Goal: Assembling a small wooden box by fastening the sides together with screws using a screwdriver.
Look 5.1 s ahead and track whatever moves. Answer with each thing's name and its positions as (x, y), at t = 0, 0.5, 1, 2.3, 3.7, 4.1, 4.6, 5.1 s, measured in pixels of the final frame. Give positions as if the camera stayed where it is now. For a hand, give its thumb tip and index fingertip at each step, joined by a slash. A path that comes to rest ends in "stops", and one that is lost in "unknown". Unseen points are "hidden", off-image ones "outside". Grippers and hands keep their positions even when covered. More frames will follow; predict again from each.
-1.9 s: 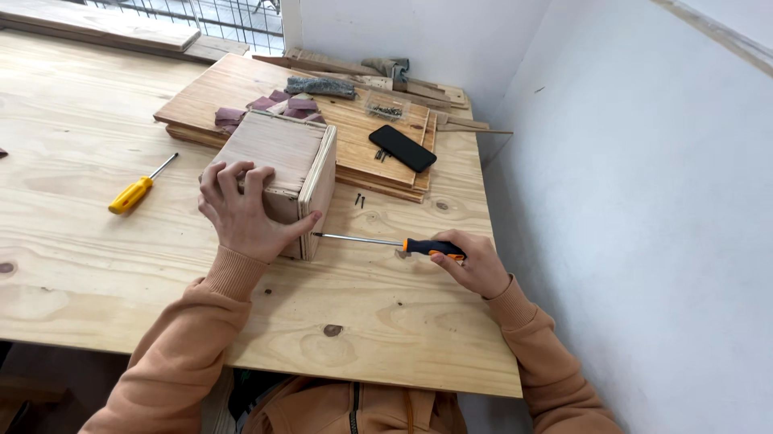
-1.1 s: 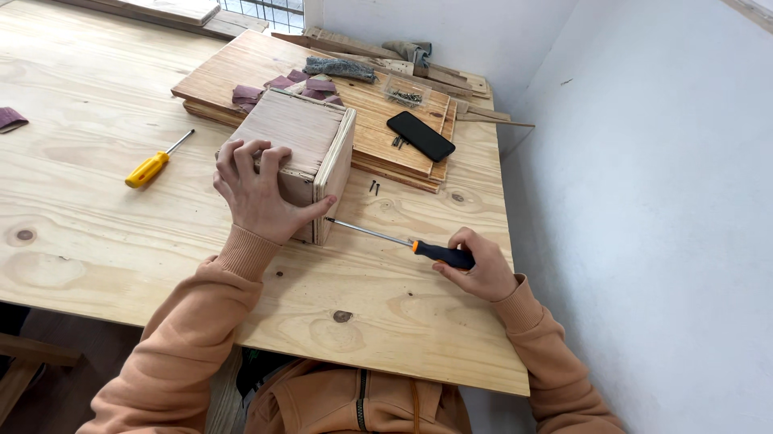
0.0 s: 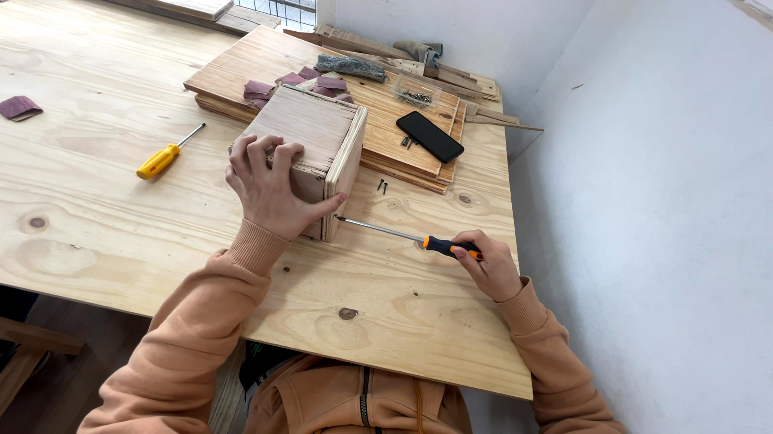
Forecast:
right hand: (455, 247)/(454, 241) (454, 248)/(454, 239) (451, 252)/(454, 240) (451, 252)/(446, 260) (442, 268)/(448, 244) (448, 255)/(436, 242) (443, 259)/(449, 237) (447, 259)/(451, 243)

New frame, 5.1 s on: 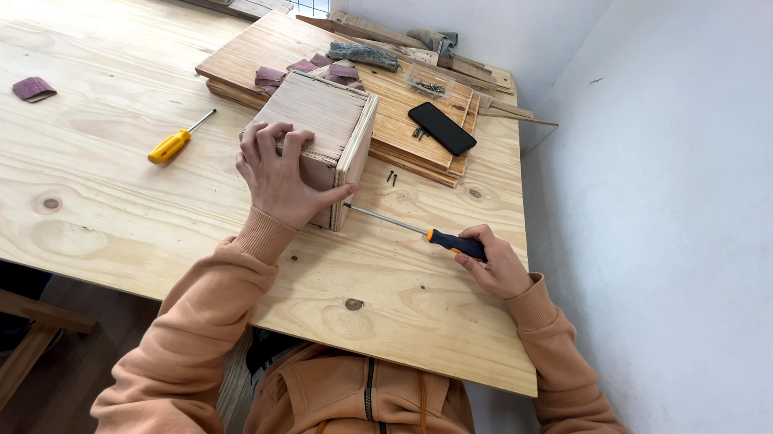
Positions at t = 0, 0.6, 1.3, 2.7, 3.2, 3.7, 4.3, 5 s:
black and orange screwdriver: (431, 235) (436, 239) (440, 238) (435, 241) (435, 239) (432, 241) (432, 243) (451, 242)
right hand: (457, 252)/(461, 236) (455, 256)/(454, 251) (471, 241)/(455, 242) (460, 249)/(453, 253) (459, 248)/(452, 254) (455, 254)/(450, 251) (454, 254)/(447, 254) (451, 255)/(449, 246)

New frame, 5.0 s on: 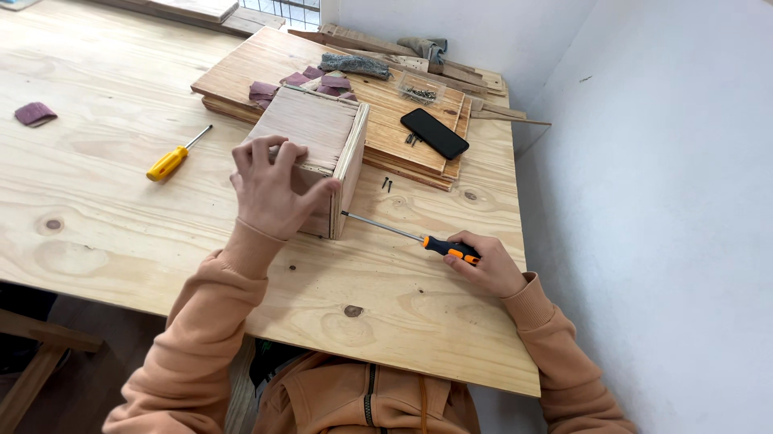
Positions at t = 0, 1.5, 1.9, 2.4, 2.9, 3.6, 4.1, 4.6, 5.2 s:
black and orange screwdriver: (428, 242) (420, 202) (420, 202) (420, 202) (420, 202) (420, 202) (420, 202) (440, 192) (462, 193)
small dark screw: (390, 186) (390, 186) (386, 185) (387, 187) (386, 167) (358, 153) (365, 158) stops
left hand: (339, 187)/(301, 158) (363, 194)/(334, 158) (358, 192)/(333, 159) (348, 188)/(335, 159) (335, 193)/(326, 174) (339, 187)/(343, 166) (359, 154)/(371, 144) (360, 157)/(365, 162) (362, 161)/(364, 158)
right hand: (446, 256)/(444, 247) (396, 189)/(389, 183) (390, 190)/(389, 187) (392, 190)/(392, 187) (389, 168)/(389, 166) (363, 153)/(363, 144) (392, 197)/(391, 166) (454, 197)/(449, 185) (474, 203)/(482, 187)

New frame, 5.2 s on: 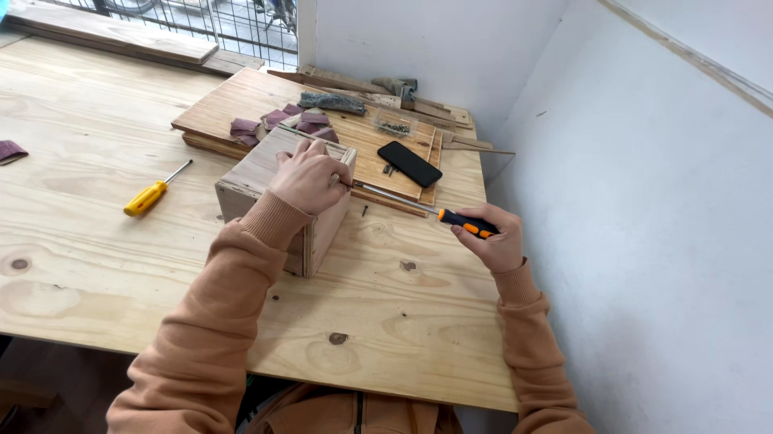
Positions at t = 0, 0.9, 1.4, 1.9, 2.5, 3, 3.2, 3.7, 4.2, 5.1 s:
small plywood box: (286, 194) (284, 195) (284, 196) (282, 196) (283, 197) (283, 196) (283, 196) (281, 196) (282, 195) (266, 203)
black and orange screwdriver: (441, 215) (437, 209) (441, 212) (435, 212) (430, 216) (429, 216) (429, 216) (425, 217) (425, 219) (406, 244)
small dark screw: (349, 183) (347, 188) (346, 188) (344, 189) (344, 189) (342, 186) (342, 186) (341, 186) (341, 186) (322, 194)
left hand: (344, 190)/(345, 188) (340, 191)/(343, 191) (337, 193)/(340, 192) (335, 201)/(340, 194) (335, 203)/(342, 188) (335, 202)/(342, 185) (334, 202)/(341, 185) (333, 199)/(340, 184) (334, 199)/(340, 186) (326, 207)/(326, 167)
right hand: (450, 227)/(458, 212) (475, 210)/(476, 202) (471, 227)/(499, 194) (466, 230)/(490, 197) (479, 225)/(492, 205) (474, 223)/(492, 203) (476, 225)/(492, 204) (471, 227)/(491, 204) (461, 236)/(471, 221) (439, 260)/(439, 250)

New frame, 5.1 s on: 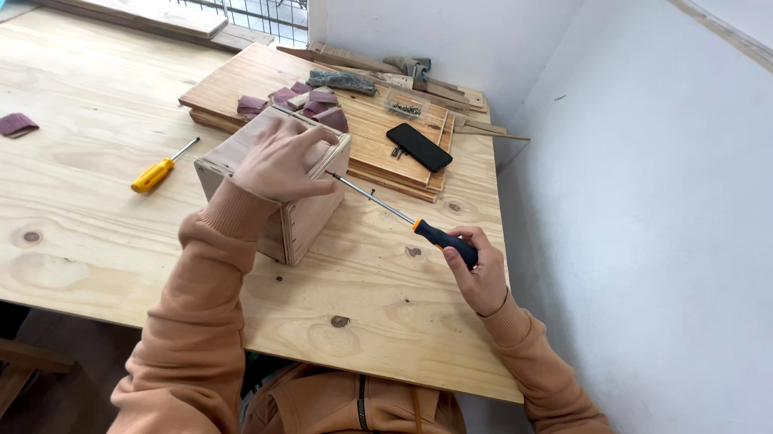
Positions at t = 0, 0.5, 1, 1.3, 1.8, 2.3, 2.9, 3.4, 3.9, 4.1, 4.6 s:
black and orange screwdriver: (417, 225) (432, 232) (433, 229) (433, 225) (419, 251) (441, 226) (439, 226) stops
left hand: (335, 188)/(337, 147) (342, 195)/(314, 145) (334, 188)/(340, 158) (321, 126)/(274, 53) (343, 193)/(346, 160) (337, 187)/(352, 181) (346, 189)/(349, 188) (345, 191)/(349, 188) (342, 193)/(351, 187) (336, 190)/(350, 188) (329, 192)/(340, 167)
right hand: (450, 246)/(450, 235) (465, 255)/(467, 241) (467, 249)/(476, 232) (468, 247)/(474, 233) (475, 239)/(458, 250) (499, 237)/(482, 229) (494, 243)/(482, 229) (486, 244)/(481, 230) (470, 249)/(476, 234) (478, 245)/(473, 240) (473, 246)/(479, 231)

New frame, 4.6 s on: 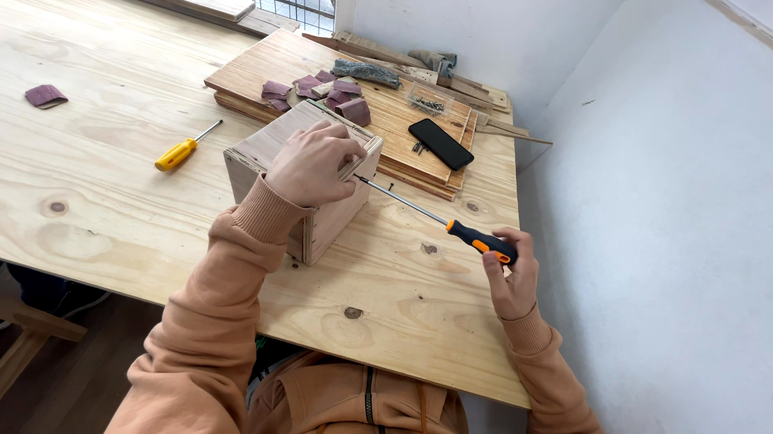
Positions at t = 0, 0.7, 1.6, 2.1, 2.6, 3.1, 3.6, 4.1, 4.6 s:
left hand: (348, 186)/(361, 161) (352, 184)/(363, 165) (352, 180)/(363, 164) (350, 185)/(362, 164) (356, 187)/(361, 146) (365, 190)/(331, 136) (364, 189)/(331, 137) (362, 184)/(331, 137) (341, 160)/(332, 138)
right hand: (490, 250)/(496, 235) (487, 247)/(486, 238) (487, 255)/(495, 240) (487, 253)/(481, 244) (487, 251)/(474, 249) (491, 249)/(483, 249) (474, 258)/(483, 241) (487, 257)/(497, 240) (485, 253)/(490, 238)

